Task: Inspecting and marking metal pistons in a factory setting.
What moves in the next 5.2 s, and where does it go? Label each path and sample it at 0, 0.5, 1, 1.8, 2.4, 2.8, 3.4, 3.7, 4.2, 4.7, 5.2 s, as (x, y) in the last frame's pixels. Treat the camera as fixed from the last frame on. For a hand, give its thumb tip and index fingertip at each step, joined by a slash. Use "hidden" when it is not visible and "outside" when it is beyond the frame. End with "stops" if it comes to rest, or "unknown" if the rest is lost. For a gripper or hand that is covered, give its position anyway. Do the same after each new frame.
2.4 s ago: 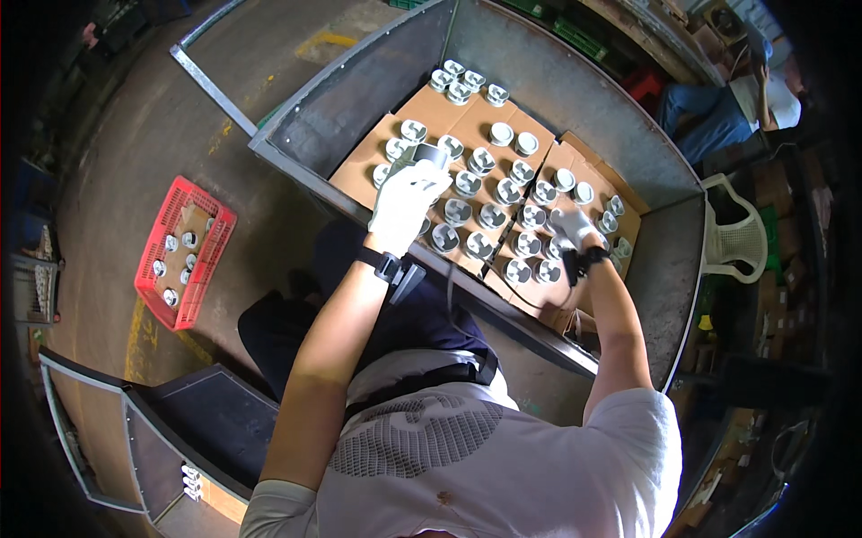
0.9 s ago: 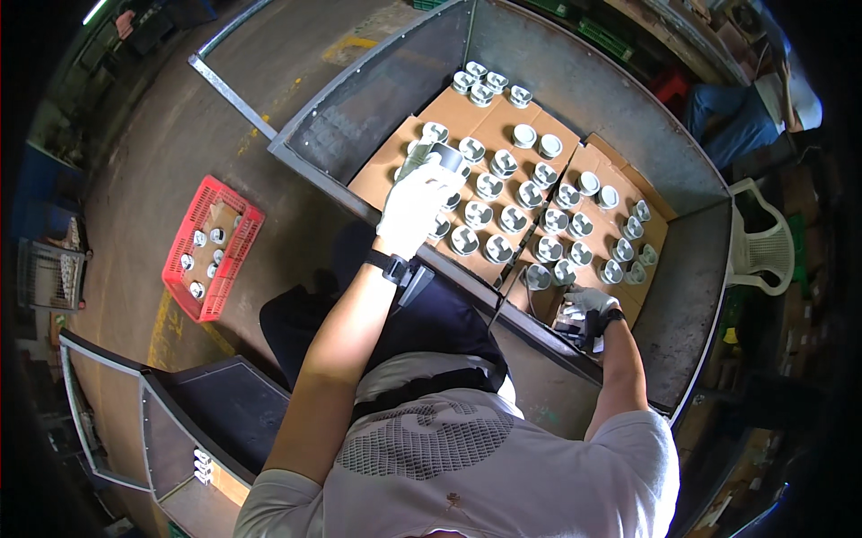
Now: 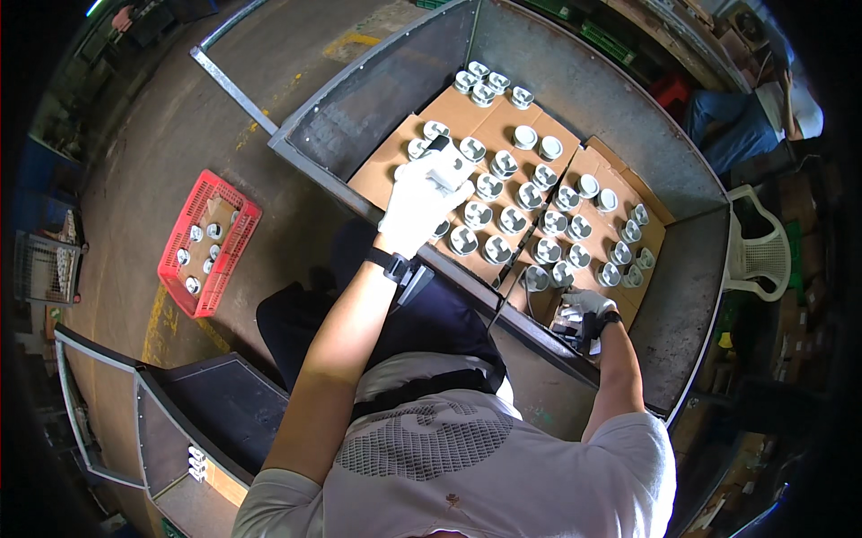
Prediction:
metal piston with dark skirt: (446, 161) (424, 161) (423, 161) (453, 179) (445, 163) (447, 171) (442, 164) stops
left hand: (463, 184)/(464, 163) (435, 161)/(443, 150) (414, 154)/(441, 152) (479, 202)/(476, 168) (465, 187)/(468, 175) (477, 200)/(480, 171) (458, 188)/(464, 169) (472, 184)/(465, 168) (453, 182)/(447, 163) (464, 186)/(456, 172) (466, 186)/(458, 169)
right hand: (562, 295)/(559, 291) (562, 296)/(559, 292) (573, 297)/(575, 296) (463, 157)/(466, 164) (484, 169)/(480, 166) (463, 173)/(465, 168) (504, 189)/(505, 199) (559, 279)/(563, 280) (573, 295)/(575, 296) (579, 324)/(587, 324) (585, 345)/(593, 349)

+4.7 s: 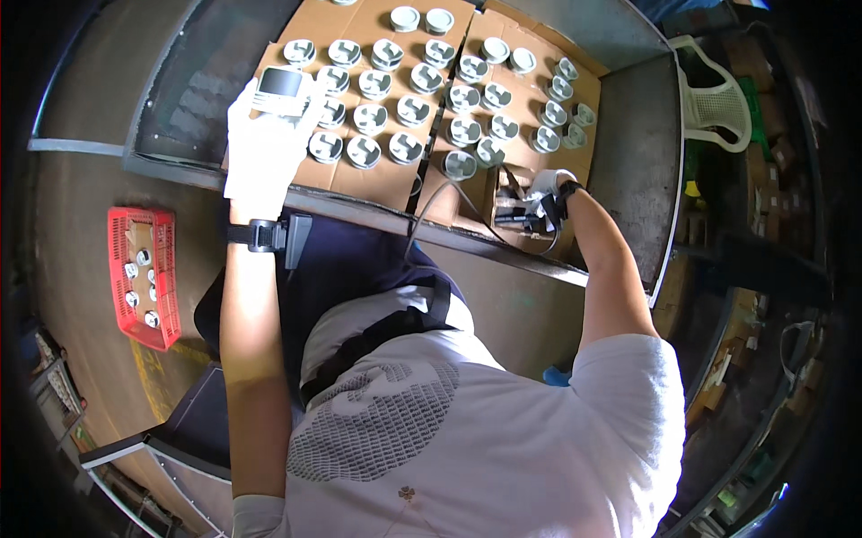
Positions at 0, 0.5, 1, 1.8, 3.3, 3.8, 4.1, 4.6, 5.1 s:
metal piston with dark skirt: (280, 91) (276, 86) (278, 88) (236, 80) (85, 235) (83, 245) (86, 240) (86, 250) (99, 242)
black marker pen: hidden hidden hidden (368, 92) (161, 267) (155, 251) (152, 235) (139, 244) (158, 253)
left hand: (317, 98)/(302, 87) (320, 98)/(305, 83) (308, 100)/(306, 82) (243, 82)/(262, 65) (65, 254)/(85, 233) (68, 268)/(84, 235) (72, 265)/(87, 229) (73, 273)/(81, 237) (82, 266)/(95, 229)
right hand: (527, 198)/(536, 195) (541, 218)/(551, 220) (527, 214)/(530, 209) (441, 107)/(425, 104) (102, 228)/(93, 210) (128, 217)/(118, 203) (146, 218)/(136, 206) (147, 220)/(135, 214) (125, 230)/(116, 239)

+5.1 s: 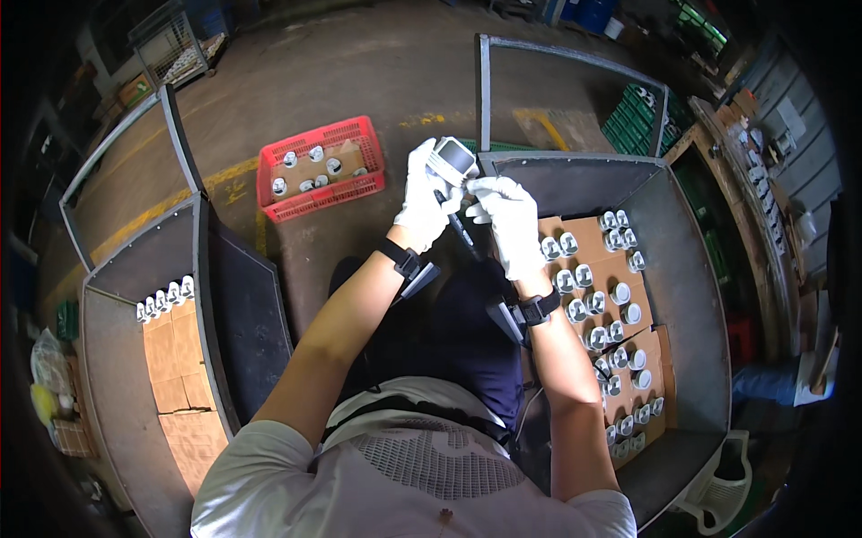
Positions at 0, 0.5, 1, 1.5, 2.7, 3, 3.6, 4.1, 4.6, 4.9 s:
metal piston with dark skirt: (451, 161) (458, 168) (462, 190) (468, 209) (477, 211) (477, 212) (474, 211) (463, 186) (441, 168) (432, 164)
black marker pen: (458, 226) (457, 238) (413, 256) (409, 261) hidden hidden hidden (442, 249) (439, 240) (446, 239)
left hand: (426, 142)/(460, 156) (441, 149)/(472, 167) (459, 157)/(465, 186) (474, 177)/(472, 209) (488, 177)/(484, 205) (491, 179)/(485, 209) (485, 181)/(483, 209) (451, 157)/(473, 184) (420, 146)/(460, 175) (419, 145)/(457, 166)
right hand: (483, 197)/(474, 188) (477, 186)/(474, 185) (483, 211)/(482, 205) (483, 227)/(479, 220) (487, 234)/(483, 228) (488, 235)/(483, 229) (489, 236)/(485, 229) (427, 255)/(429, 265) (444, 262)/(428, 264) (445, 255)/(447, 258)

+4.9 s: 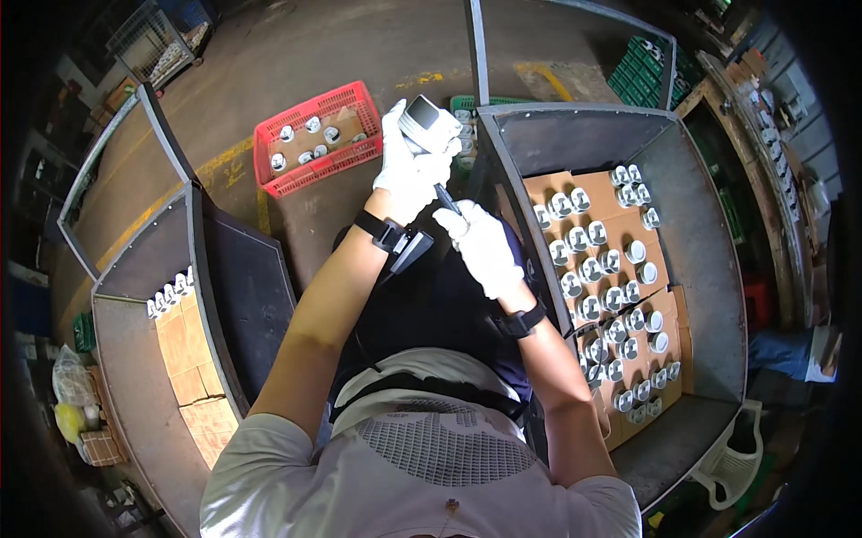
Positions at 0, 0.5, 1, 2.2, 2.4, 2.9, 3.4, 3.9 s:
black marker pen: (448, 202) (494, 198) (477, 201) (445, 218) (449, 224) (455, 227) (471, 198) (471, 205)
left hand: (411, 103)/(454, 123) (391, 107)/(431, 122) (397, 100)/(434, 113) (399, 92)/(441, 115) (413, 94)/(451, 120) (418, 108)/(459, 130) (398, 120)/(434, 120) (397, 119)/(423, 133)
right hand: (449, 219)/(451, 222) (470, 212)/(472, 197) (464, 210)/(463, 191) (485, 212)/(486, 181) (480, 169)/(483, 152) (466, 184)/(461, 155) (520, 205)/(505, 195) (453, 212)/(449, 185)

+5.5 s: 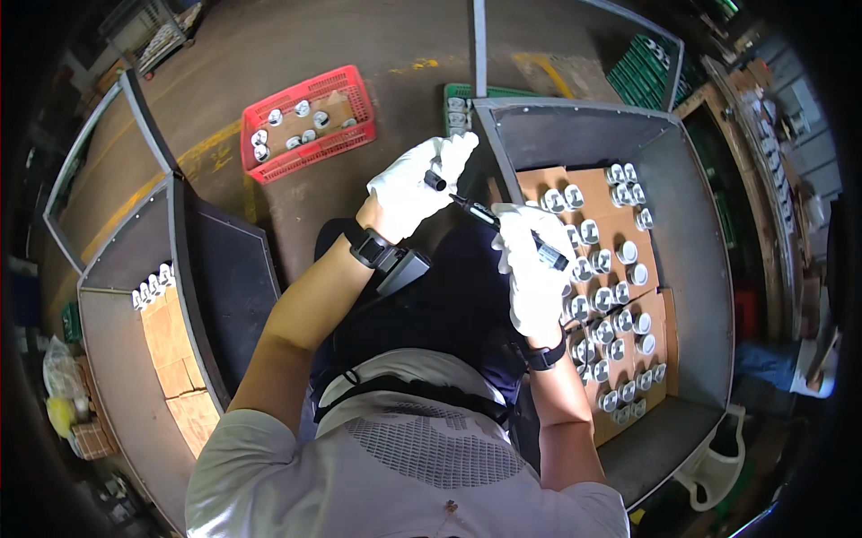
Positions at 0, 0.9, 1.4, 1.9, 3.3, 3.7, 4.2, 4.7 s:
black marker pen: (509, 231) (507, 254) (518, 274) hidden hidden hidden hidden hidden
left hand: (450, 170)/(460, 152) (491, 235)/(514, 209) (538, 224)/(541, 235) (559, 209)/(571, 190) (545, 201)/(551, 192) (538, 209)/(556, 194) (531, 220)/(553, 199) (536, 213)/(551, 199)
right hand: (504, 230)/(505, 213) (540, 260)/(552, 235) (528, 292)/(545, 298) (619, 393)/(620, 404) (529, 229)/(533, 230) (605, 211)/(612, 210) (613, 199)/(615, 196) (604, 214)/(605, 210)

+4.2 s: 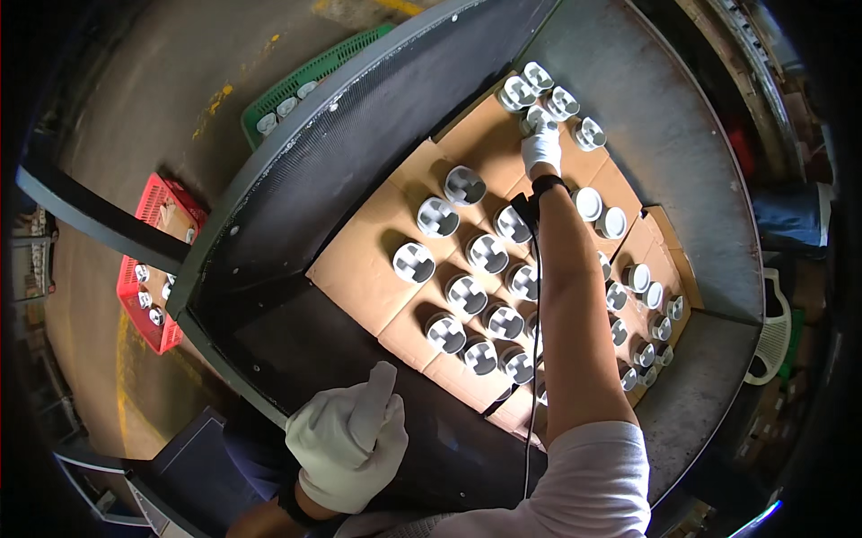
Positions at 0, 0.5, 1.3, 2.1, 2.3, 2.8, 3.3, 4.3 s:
metal piston with dark skirt: (537, 121) (521, 136) (562, 349) (531, 451) (522, 429) (520, 417) (516, 447) (521, 452)
flat gray abrasive strip: (373, 403) (375, 396) (374, 343) (421, 374) (437, 383) (473, 404) (490, 405) hidden
left hand: (381, 406)/(390, 371) (382, 394)/(387, 369) (383, 350)/(382, 322) (529, 474)/(557, 423) (517, 442)/(526, 390) (529, 442)/(548, 417) (496, 446)/(529, 397) (527, 482)/(543, 440)
right hand: (527, 123)/(529, 115) (526, 163)/(524, 155) (559, 342)/(557, 310) (549, 376)/(537, 364) (526, 377)/(518, 367) (499, 396)/(496, 375) (507, 410)/(510, 373) (541, 384)/(537, 358)

